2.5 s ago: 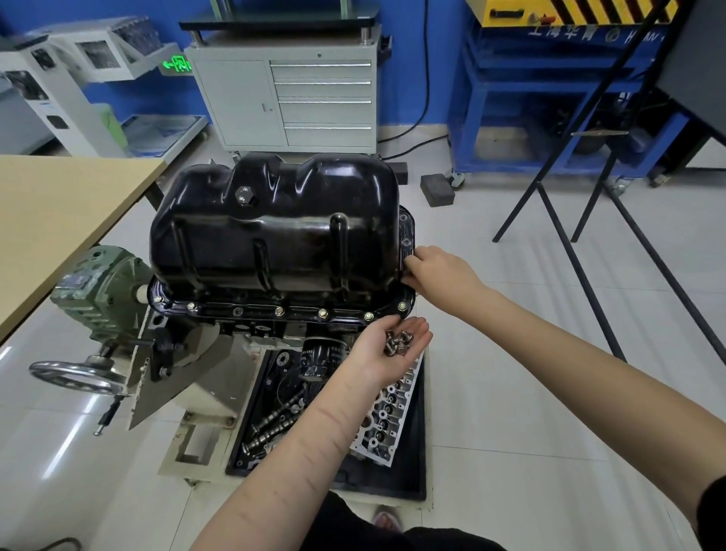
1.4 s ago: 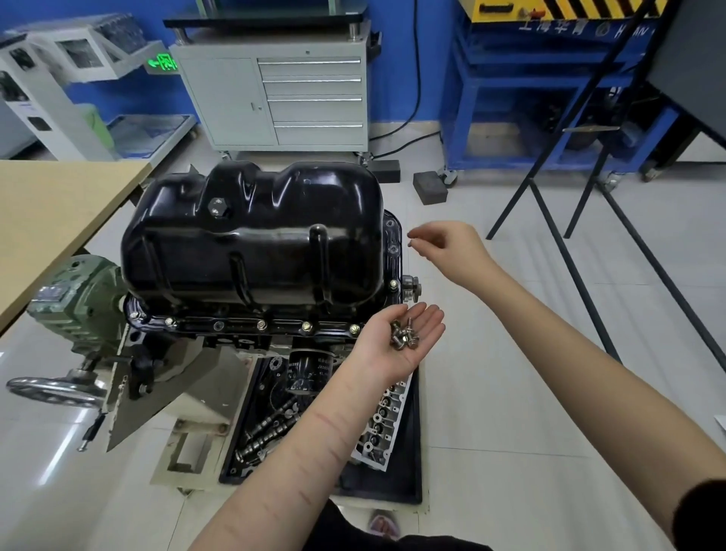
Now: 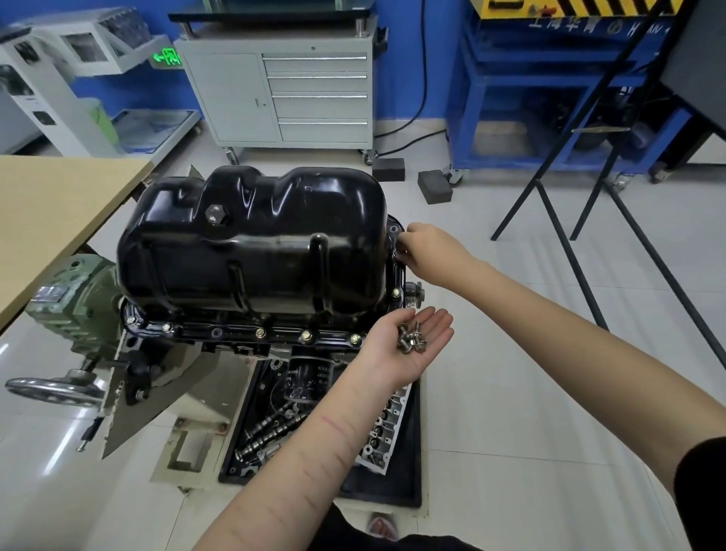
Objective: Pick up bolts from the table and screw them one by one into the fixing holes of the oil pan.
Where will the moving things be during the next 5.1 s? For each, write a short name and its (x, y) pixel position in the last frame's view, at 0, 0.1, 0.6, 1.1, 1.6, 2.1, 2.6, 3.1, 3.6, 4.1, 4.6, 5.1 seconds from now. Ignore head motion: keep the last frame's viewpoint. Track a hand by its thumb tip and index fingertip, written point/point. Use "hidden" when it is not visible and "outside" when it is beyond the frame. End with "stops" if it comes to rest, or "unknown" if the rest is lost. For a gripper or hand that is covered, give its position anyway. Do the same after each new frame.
handful of silver bolts: (411, 339) (411, 335) (406, 335) (414, 333) (412, 332) (413, 323) (417, 296) (352, 119) (333, 134) (330, 131) (338, 134) (341, 133)
silver bolt: hidden hidden hidden hidden hidden (425, 328) (445, 241) (421, 184) (410, 218) (398, 225) (393, 229) hidden
left hand: (420, 311)/(442, 313) (419, 309)/(443, 312) (416, 307)/(438, 309) (422, 304)/(448, 306) (421, 305)/(449, 307) (416, 293)/(448, 292) (424, 264)/(452, 268) (378, 89)/(378, 86) (354, 117)/(357, 110) (352, 114)/(357, 107) (361, 113)/(368, 111) (366, 115)/(374, 112)
right hand: (396, 247)/(403, 243) (391, 248)/(400, 240) (391, 249)/(403, 243) (425, 274)/(418, 267) (394, 251)/(396, 246) (428, 338)/(419, 318) (449, 235)/(437, 242) (417, 189)/(417, 182) (411, 222)/(409, 216) (402, 225)/(398, 220) (403, 227)/(392, 228) (403, 225)/(393, 223)

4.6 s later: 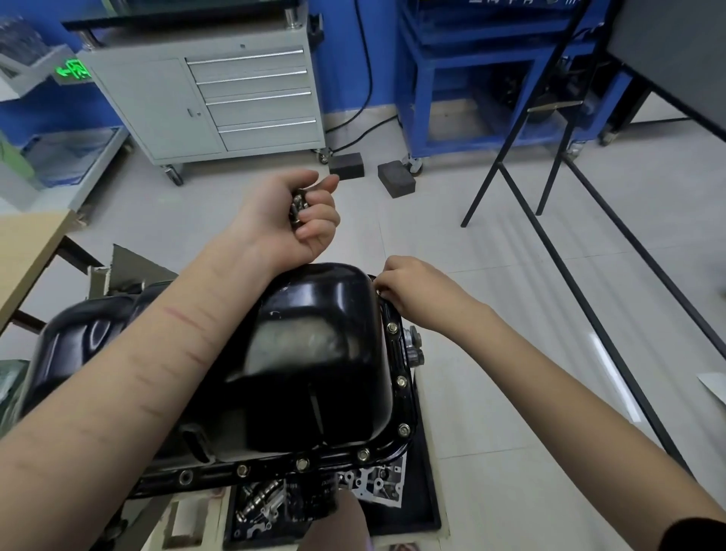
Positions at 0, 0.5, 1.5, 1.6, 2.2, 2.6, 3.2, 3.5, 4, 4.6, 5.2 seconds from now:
handful of silver bolts: (297, 209) (301, 208) (302, 207) (303, 207) (301, 207) (301, 207) (301, 208) (299, 208) (293, 212) (222, 192) (236, 211)
silver bolt: hidden hidden hidden hidden hidden hidden hidden hidden (287, 198) (182, 152) (309, 191)
left hand: (322, 176)/(333, 179) (328, 177)/(340, 180) (330, 178)/(342, 183) (329, 178)/(341, 181) (328, 177)/(339, 181) (326, 177)/(340, 182) (327, 177)/(338, 181) (326, 176)/(338, 181) (301, 170)/(328, 172) (248, 164)/(245, 145) (242, 189)/(253, 176)
right hand: (390, 287)/(377, 287) (390, 285)/(377, 282) (385, 290)/(398, 299) (375, 284)/(388, 284) (399, 283)/(382, 283) (399, 281)/(377, 283) (374, 288)/(382, 277) (365, 280)/(379, 270) (295, 207)/(295, 194) (219, 181)/(212, 178) (326, 212)/(329, 207)

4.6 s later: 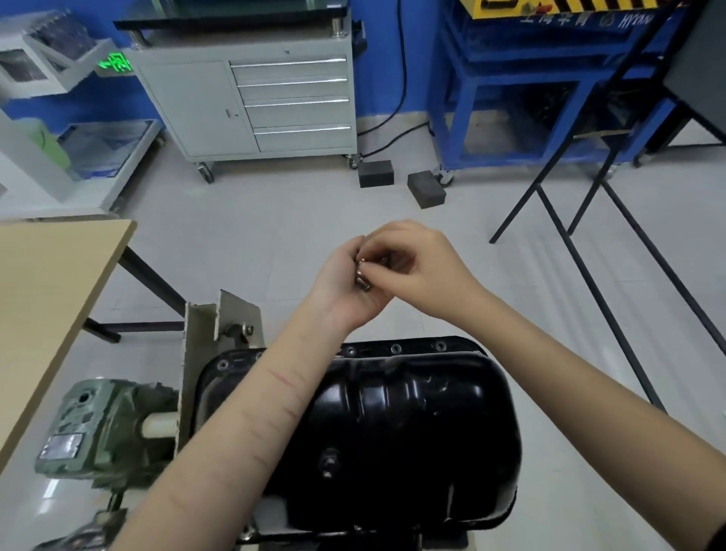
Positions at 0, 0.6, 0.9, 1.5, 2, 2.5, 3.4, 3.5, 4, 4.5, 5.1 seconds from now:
handful of silver bolts: (363, 276) (365, 287) (354, 311) (355, 310) (353, 309) (351, 309) (351, 309) (351, 309) (352, 310) (356, 313) (343, 310)
silver bolt: (361, 261) (444, 284) (449, 343) (441, 344) stops
silver bolt: hidden hidden hidden hidden hidden hidden hidden hidden hidden (345, 292) (392, 259)
left hand: (380, 245)/(398, 242) (365, 261)/(388, 259) (358, 284)/(369, 280) (356, 282)/(375, 280) (352, 281)/(371, 279) (350, 280)/(369, 277) (351, 282)/(369, 278) (351, 281)/(370, 277) (351, 282)/(374, 278) (344, 277)/(374, 268) (321, 282)/(367, 275)
right hand: (364, 267)/(358, 264) (441, 287)/(443, 281) (449, 349)/(444, 341) (442, 341)/(436, 339) (439, 341)/(435, 337) (438, 338)/(436, 336) (432, 339)/(438, 331) (435, 340)/(433, 335) (429, 325)/(450, 327) (341, 281)/(333, 281) (391, 259)/(384, 251)

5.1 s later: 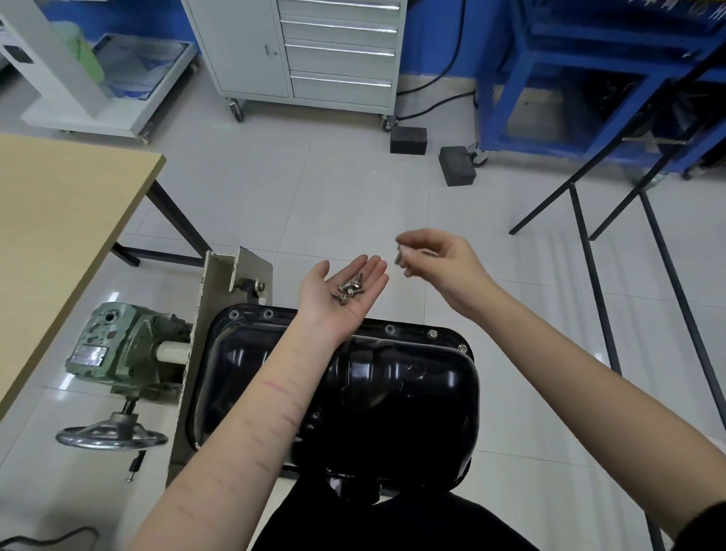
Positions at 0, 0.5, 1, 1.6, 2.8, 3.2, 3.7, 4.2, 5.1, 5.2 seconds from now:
handful of silver bolts: (348, 290) (345, 286) (346, 285) (346, 285) (298, 293) (304, 295) (290, 295) (283, 295) (287, 291) (288, 291)
silver bolt: (399, 257) (390, 326) stops
silver bolt: hidden hidden hidden hidden (297, 281) (299, 257) (336, 296) (339, 318) stops
left hand: (333, 260)/(375, 262) (325, 257)/(369, 258) (326, 256)/(370, 258) (328, 256)/(372, 259) (287, 251)/(328, 258) (313, 255)/(325, 256) (282, 262)/(307, 266) (278, 261)/(303, 263) (284, 257)/(310, 261) (284, 257)/(310, 260)
right hand: (400, 251)/(395, 243) (392, 322)/(388, 319) (387, 320)/(388, 316) (383, 322)/(384, 316) (299, 281)/(300, 275) (307, 264)/(298, 249) (344, 289)/(338, 288) (345, 319)/(347, 315) (337, 319)/(342, 309) (335, 321)/(341, 308)

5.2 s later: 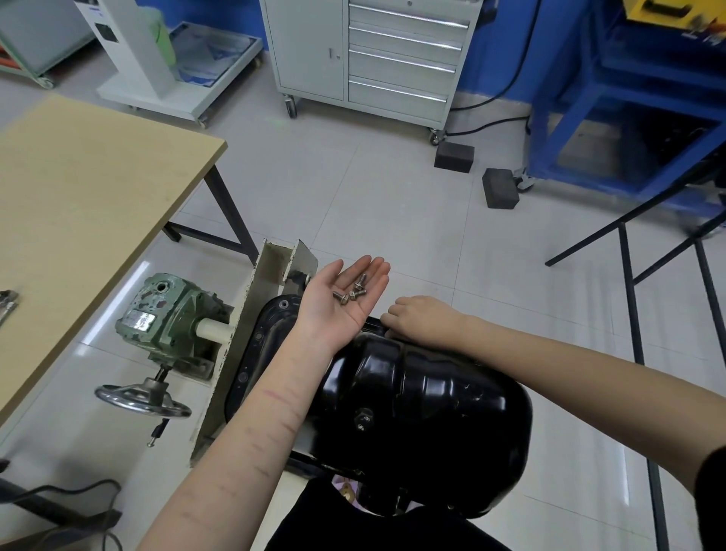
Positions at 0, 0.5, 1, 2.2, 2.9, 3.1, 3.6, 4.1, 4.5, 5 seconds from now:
handful of silver bolts: (352, 291) (352, 290) (354, 291) (352, 293) (351, 292) (351, 292) (325, 288) (287, 300) stops
silver bolt: hidden hidden hidden hidden hidden hidden (345, 274) (352, 316) (353, 316) hidden
left hand: (351, 257)/(381, 264) (352, 257)/(383, 264) (352, 258)/(383, 265) (350, 259)/(383, 265) (347, 257)/(380, 262) (343, 257)/(378, 261) (313, 249)/(354, 254) (280, 262)/(313, 258) stops
right hand: (381, 326)/(387, 315) (387, 323)/(389, 317) (386, 323)/(384, 311) (391, 321)/(387, 318) (382, 297)/(403, 309) (381, 249)/(372, 235) (336, 271)/(326, 260) (351, 314)/(348, 309) (350, 316)/(350, 310) (343, 307)/(342, 303)

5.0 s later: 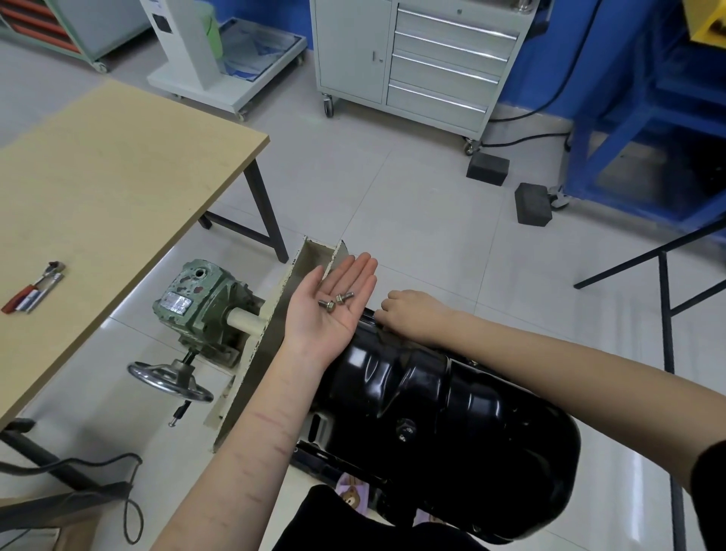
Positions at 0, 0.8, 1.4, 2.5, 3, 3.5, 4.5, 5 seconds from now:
handful of silver bolts: (336, 301) (336, 300) (336, 302) (337, 302) (337, 301) (318, 286) hidden hidden
left hand: (327, 265)/(362, 260) (329, 265)/(363, 262) (329, 266)/(364, 263) (329, 265)/(363, 263) (329, 265)/(364, 263) (310, 245)/(349, 242) (270, 322)/(281, 326) (295, 314)/(295, 341)
right hand: (381, 312)/(379, 308) (382, 315)/(379, 313) (391, 322)/(390, 314) (384, 316)/(384, 310) (385, 318)/(389, 311) (324, 272)/(316, 262) (352, 297)/(354, 297) (359, 302)/(355, 300)

